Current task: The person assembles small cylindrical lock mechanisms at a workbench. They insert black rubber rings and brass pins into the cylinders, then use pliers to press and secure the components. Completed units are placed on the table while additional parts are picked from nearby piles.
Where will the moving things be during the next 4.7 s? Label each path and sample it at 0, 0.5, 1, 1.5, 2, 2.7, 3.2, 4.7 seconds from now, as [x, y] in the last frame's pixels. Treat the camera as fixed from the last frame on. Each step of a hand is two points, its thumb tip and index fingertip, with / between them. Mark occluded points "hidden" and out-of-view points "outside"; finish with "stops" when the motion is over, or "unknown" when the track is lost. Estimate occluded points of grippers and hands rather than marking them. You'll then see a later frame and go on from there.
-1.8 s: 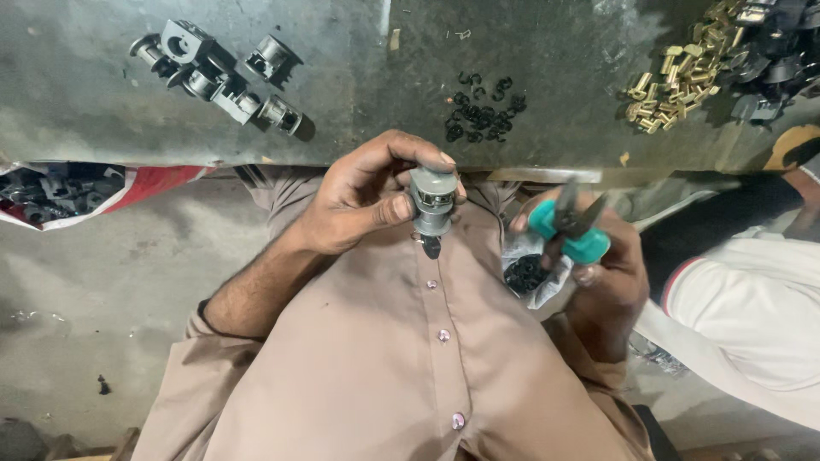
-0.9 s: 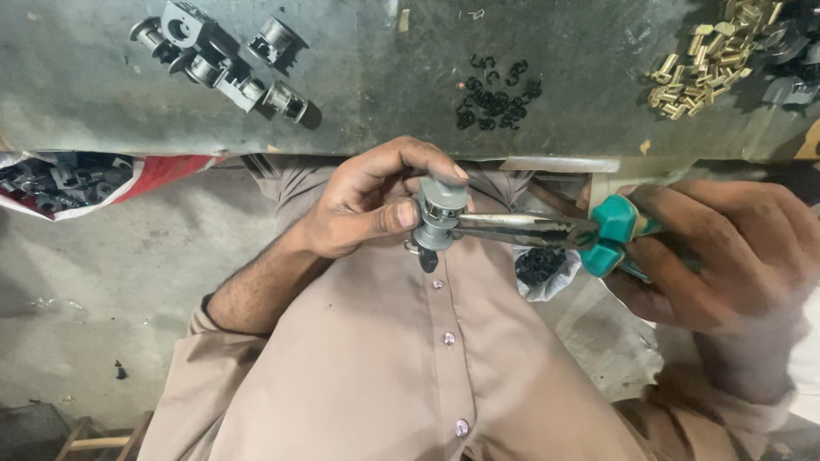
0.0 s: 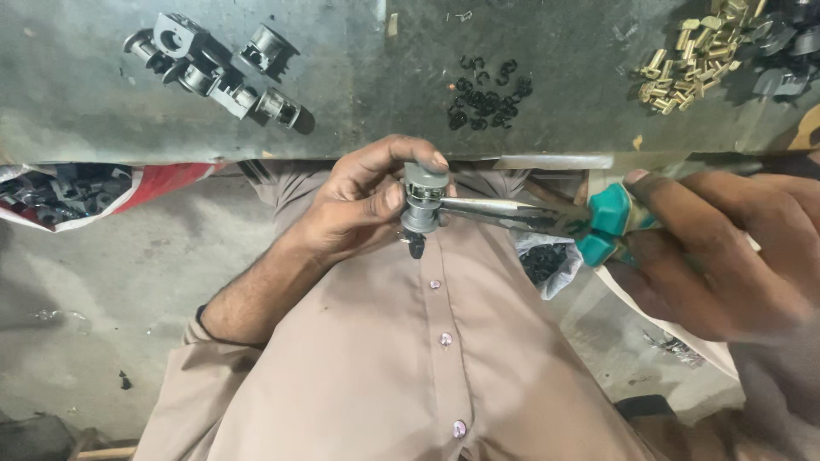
gray cylindrical lock with key: [422, 201] [430, 212] [414, 216] [420, 203] [426, 195] [417, 196] [416, 211] [419, 212]
teal-handled needle-nose pliers: [592, 224] [598, 236] [587, 233] [611, 238] [594, 244] [574, 218] [539, 202] [576, 225]
left hand: [395, 196]/[433, 165] [406, 207]/[441, 187] [388, 215]/[425, 185] [409, 231]/[417, 178] [425, 230]/[422, 172] [402, 208]/[409, 168] [391, 209]/[414, 177] [403, 212]/[422, 178]
right hand: [611, 237]/[641, 217] [645, 242]/[645, 232] [641, 239]/[635, 227] [666, 267]/[643, 243] [632, 276]/[617, 236] [613, 234]/[616, 213] [529, 214]/[546, 193] [617, 256]/[616, 231]

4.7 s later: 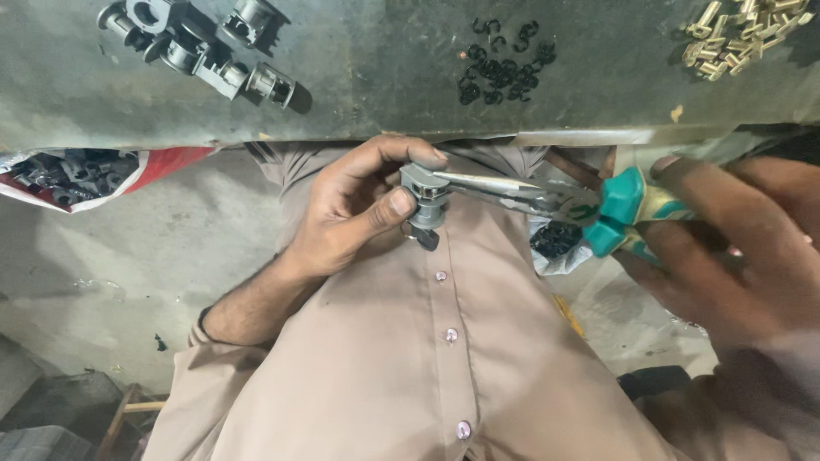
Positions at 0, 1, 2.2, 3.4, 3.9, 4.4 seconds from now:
gray cylindrical lock with key: [425, 200] [418, 194] [415, 197] [404, 194] [407, 200] [412, 199]
teal-handled needle-nose pliers: [602, 210] [608, 194] [564, 200] [570, 196] [564, 197] [567, 204]
left hand: [407, 201]/[430, 160] [393, 199]/[419, 158] [385, 191]/[425, 166] [372, 185]/[411, 155] [372, 191]/[413, 162] [382, 186]/[422, 159]
right hand: [647, 246]/[648, 219] [632, 220]/[650, 202] [569, 215]/[619, 201] [561, 211]/[607, 187] [558, 218]/[592, 193] [559, 215]/[601, 202]

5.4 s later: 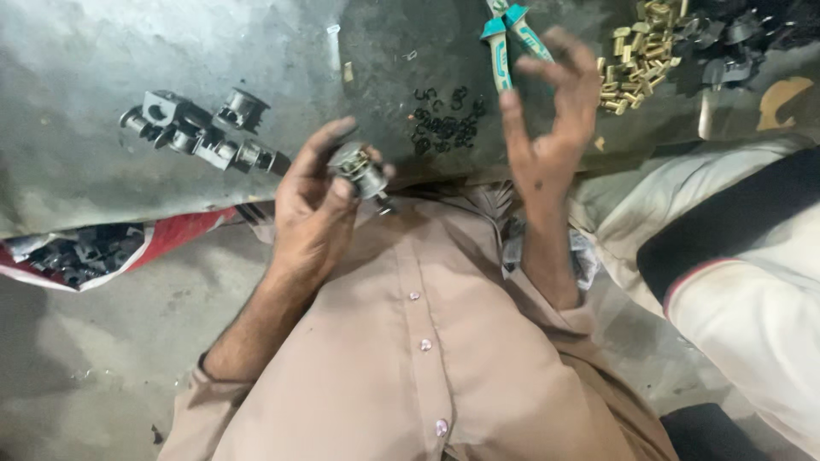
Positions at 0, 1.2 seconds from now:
gray cylindrical lock with key: [363, 174] [386, 228]
left hand: [340, 185]/[351, 133] [373, 234]/[385, 198]
right hand: [498, 95]/[512, 71] [431, 225]/[436, 272]

